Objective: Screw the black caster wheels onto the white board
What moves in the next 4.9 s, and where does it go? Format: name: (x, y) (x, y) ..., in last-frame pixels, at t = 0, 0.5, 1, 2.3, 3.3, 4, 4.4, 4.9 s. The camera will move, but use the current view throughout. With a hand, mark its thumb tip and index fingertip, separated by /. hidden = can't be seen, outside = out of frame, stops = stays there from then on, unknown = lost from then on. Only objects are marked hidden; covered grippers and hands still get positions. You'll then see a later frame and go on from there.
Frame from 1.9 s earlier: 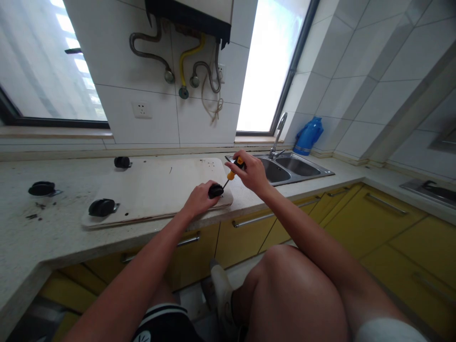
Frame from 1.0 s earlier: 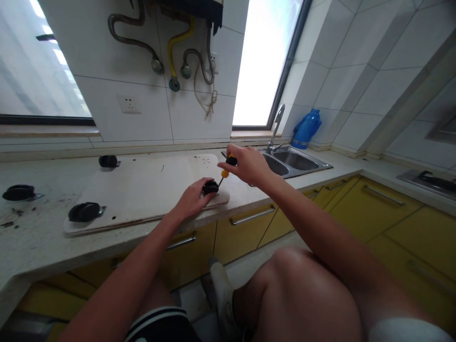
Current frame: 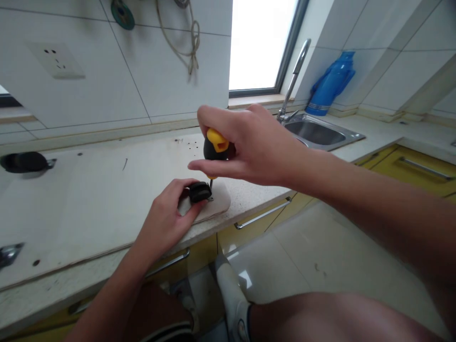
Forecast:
yellow and black screwdriver: (215, 155) (222, 154) (209, 159) (212, 159) (209, 162) (212, 166) (213, 164) (210, 160)
right hand: (193, 168)/(205, 144) (203, 164)/(198, 146) (193, 165)/(187, 149) (192, 158)/(195, 146) (190, 163)/(184, 140) (184, 169)/(186, 147) (189, 162)/(197, 158) (196, 155)/(196, 133)

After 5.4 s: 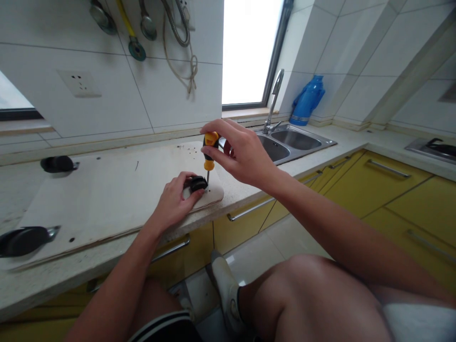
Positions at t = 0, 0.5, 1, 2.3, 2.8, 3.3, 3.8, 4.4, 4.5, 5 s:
yellow and black screwdriver: (210, 155) (208, 157) (209, 158) (210, 158) (208, 157) (214, 159) (216, 162) (208, 140) (211, 142) (217, 156)
right hand: (206, 147)/(203, 139) (213, 146)/(196, 126) (205, 145)/(204, 142) (202, 150)/(199, 141) (212, 145)/(198, 135) (201, 146)/(219, 147) (193, 151)/(220, 150) (183, 133)/(206, 145) (185, 135)/(208, 146) (194, 143)/(215, 158)

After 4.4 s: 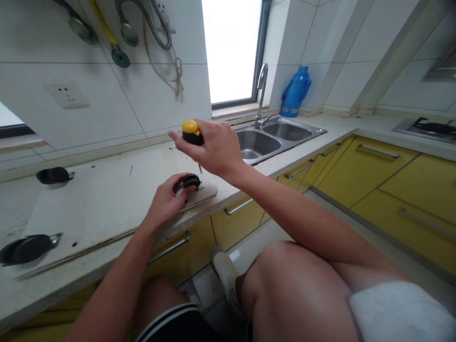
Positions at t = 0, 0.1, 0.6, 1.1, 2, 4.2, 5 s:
yellow and black screwdriver: (193, 139) (196, 140) (204, 152) (206, 154) (207, 150) hidden (81, 157)
black caster wheel: (190, 181) (191, 181) (192, 182) (194, 182) (191, 181) (178, 189) (178, 189)
left hand: (196, 185)/(194, 177) (196, 186)/(194, 177) (198, 187)/(193, 178) (199, 188)/(195, 179) (197, 187)/(194, 178) outside outside
right hand: (168, 133)/(193, 143) (171, 135)/(195, 144) (180, 143)/(203, 155) (185, 143)/(210, 156) (187, 139)/(214, 153) unknown

